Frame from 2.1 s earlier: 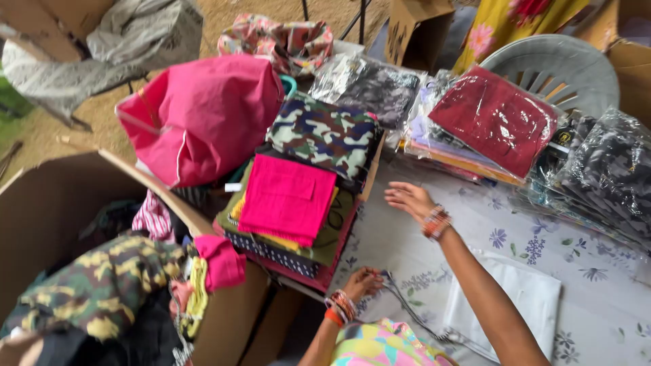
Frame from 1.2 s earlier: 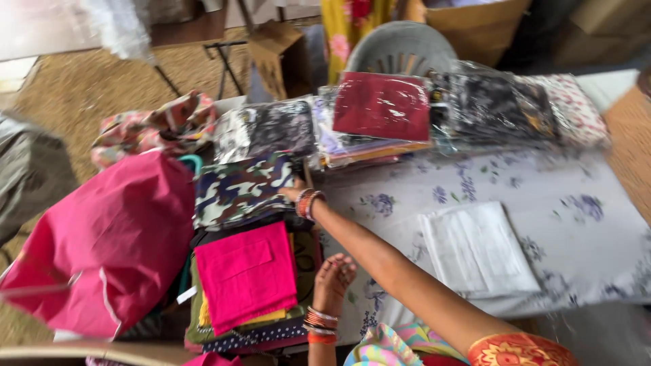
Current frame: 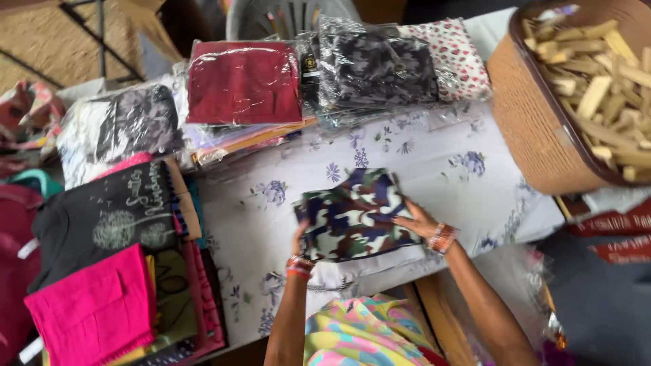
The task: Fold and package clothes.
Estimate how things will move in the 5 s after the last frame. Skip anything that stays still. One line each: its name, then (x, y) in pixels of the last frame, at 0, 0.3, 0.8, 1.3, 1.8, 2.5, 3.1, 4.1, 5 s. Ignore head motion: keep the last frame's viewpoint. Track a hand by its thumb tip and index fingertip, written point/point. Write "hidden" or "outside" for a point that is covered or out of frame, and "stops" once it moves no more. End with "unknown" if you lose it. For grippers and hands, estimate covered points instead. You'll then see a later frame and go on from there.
green camouflage garment: (356, 216) (431, 186) (425, 166) stops
white drawstring shorts: (351, 269) (351, 269) (351, 269) (349, 210) (277, 220) (57, 197) (86, 179) stops
left hand: (304, 220)/(313, 217) (399, 202)/(404, 205) (377, 210)/(375, 192) (328, 234)/(300, 226) (258, 222)/(249, 219) (19, 224)/outside (94, 239)/(71, 213) (297, 247)/(294, 231) (312, 241)/(313, 231)
right hand: (393, 219)/(392, 194) (464, 186)/(462, 172) (457, 179)/(456, 167) (378, 212)/(386, 193) (309, 204)/(316, 187) (123, 194)/(134, 175) (269, 240)/(264, 219) (397, 253)/(402, 246) (293, 208)/(279, 194)

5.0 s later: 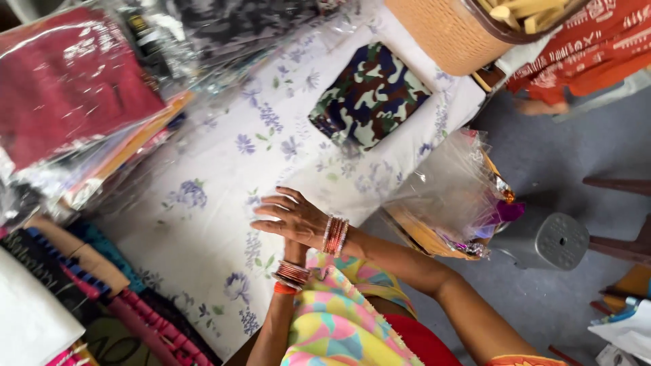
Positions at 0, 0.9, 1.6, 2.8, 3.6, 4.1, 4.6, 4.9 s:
green camouflage garment: (369, 97) (365, 104) (371, 130) (390, 138) stops
clear plastic bag: (320, 193) (234, 205) (234, 205) (236, 192) (233, 190) (229, 191) (234, 186) (234, 186)
left hand: (309, 230)/(305, 217) (232, 258)/(200, 279) (311, 147)/(313, 154) (326, 202)/(301, 185) (309, 205)/(293, 194) (288, 203)/(283, 199) (270, 236)/(229, 257) (268, 227)/(228, 241)
right hand: (277, 228)/(253, 224) (366, 143)/(369, 152) (385, 170)/(381, 172) (383, 175)/(392, 161) (380, 175)/(390, 164) (381, 175)/(391, 164) (382, 175)/(393, 159) (381, 176)/(389, 163)

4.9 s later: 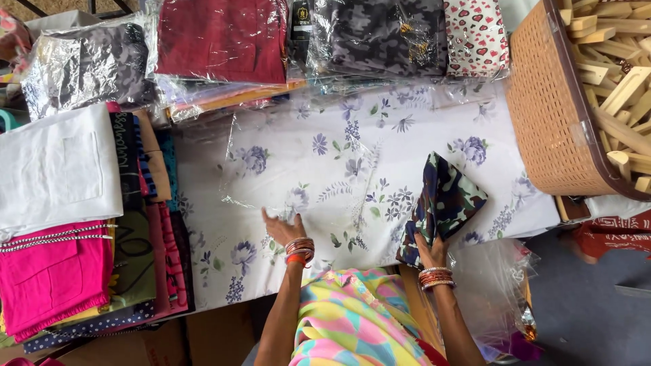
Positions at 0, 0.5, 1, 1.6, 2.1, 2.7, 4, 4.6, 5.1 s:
green camouflage garment: (445, 205) (445, 208) (446, 208) (444, 205) (446, 204) (428, 205) (370, 229) (380, 209) (348, 210)
clear plastic bag: (297, 168) (299, 171) (299, 171) (281, 190) (298, 190) (295, 191) (330, 198) (329, 193) (291, 203)
left hand: (298, 217)/(262, 209) (320, 223)/(328, 217) (324, 222)/(332, 216) (340, 188)/(335, 186) (363, 206)/(351, 184) (344, 223)/(344, 209) (342, 210)/(359, 188) (345, 229)/(365, 203) (361, 232)/(378, 208)
right hand: (415, 233)/(428, 227) (416, 234)/(428, 228) (417, 235)/(427, 230) (415, 232)/(427, 226) (417, 232)/(433, 226) (433, 225)/(437, 210) (411, 260)/(391, 249) (415, 247)/(402, 229) (384, 237)/(374, 230)

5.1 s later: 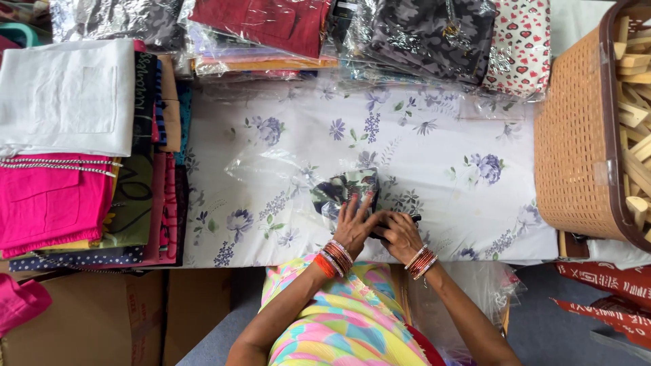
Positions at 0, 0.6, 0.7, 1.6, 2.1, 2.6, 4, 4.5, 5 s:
green camouflage garment: (354, 203) (354, 206) (350, 207) (286, 172) (307, 173) (297, 175) (317, 166) (381, 168) (382, 170)
clear plastic bag: (300, 183) (290, 179) (288, 180) (287, 174) (301, 176) (296, 176) (320, 171) (380, 173) (381, 175)
left hand: (362, 229)/(386, 210) (352, 217)/(354, 193) (356, 217)/(358, 193) (355, 229)/(366, 203) (360, 233)/(367, 208) (358, 235)/(370, 213) (317, 223)/(314, 219) (340, 221)/(338, 211) (329, 226)/(332, 224)
right hand: (384, 239)/(375, 229) (393, 240)/(374, 218) (389, 236)/(371, 212) (323, 190)/(308, 176) (340, 233)/(329, 214) (320, 212)/(314, 188) (385, 188)/(389, 181) (411, 233)/(422, 223) (410, 236)/(411, 231)

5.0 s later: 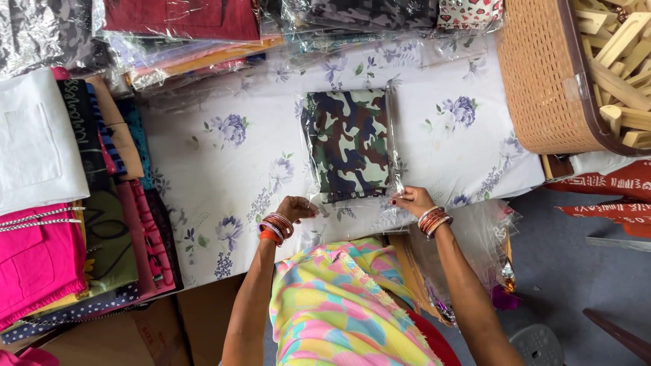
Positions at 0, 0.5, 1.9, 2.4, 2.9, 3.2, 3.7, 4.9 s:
green camouflage garment: (349, 143) (347, 143) (346, 153) (404, 157) outside outside outside outside
clear plastic bag: (350, 148) (348, 145) (346, 153) (404, 157) outside outside outside outside
bagged grey camouflage garment: (371, 12) (371, 12) (371, 12) (371, 12) (371, 12) (371, 12) (371, 12) outside
left hand: (312, 214)/(315, 210) (301, 201)/(306, 195) (317, 180)/(297, 173) (357, 176)/(349, 164) outside (429, 12)/(415, 5) (455, 43)/outside (374, 59)/(366, 61)
right hand: (393, 201)/(393, 196) (398, 195)/(399, 191) (367, 186)/(387, 183) (426, 178)/(426, 169) outside (480, 15)/outside (489, 5)/outside (385, 35)/(391, 33)

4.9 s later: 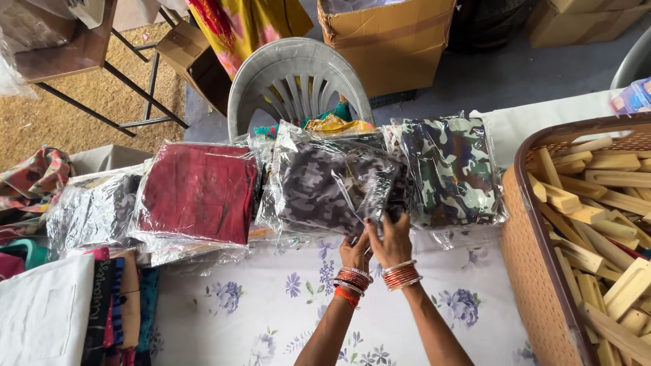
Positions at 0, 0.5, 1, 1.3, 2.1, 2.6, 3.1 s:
bagged grey camouflage garment: (336, 185) (316, 193) (311, 216) (315, 231) (446, 154) (450, 158) (445, 160)
left hand: (366, 231)/(362, 227) (336, 250)/(332, 248) (283, 269)/(283, 255) (272, 267)/(279, 249) (409, 205)/(406, 195) (409, 224)/(416, 195) (356, 288)/(364, 277)
right hand: (368, 222)/(380, 213) (377, 236)/(374, 223) (363, 241)/(363, 224) (355, 283)/(348, 254) (476, 202)/(496, 191) (495, 220)/(501, 198) (500, 237)/(513, 229)

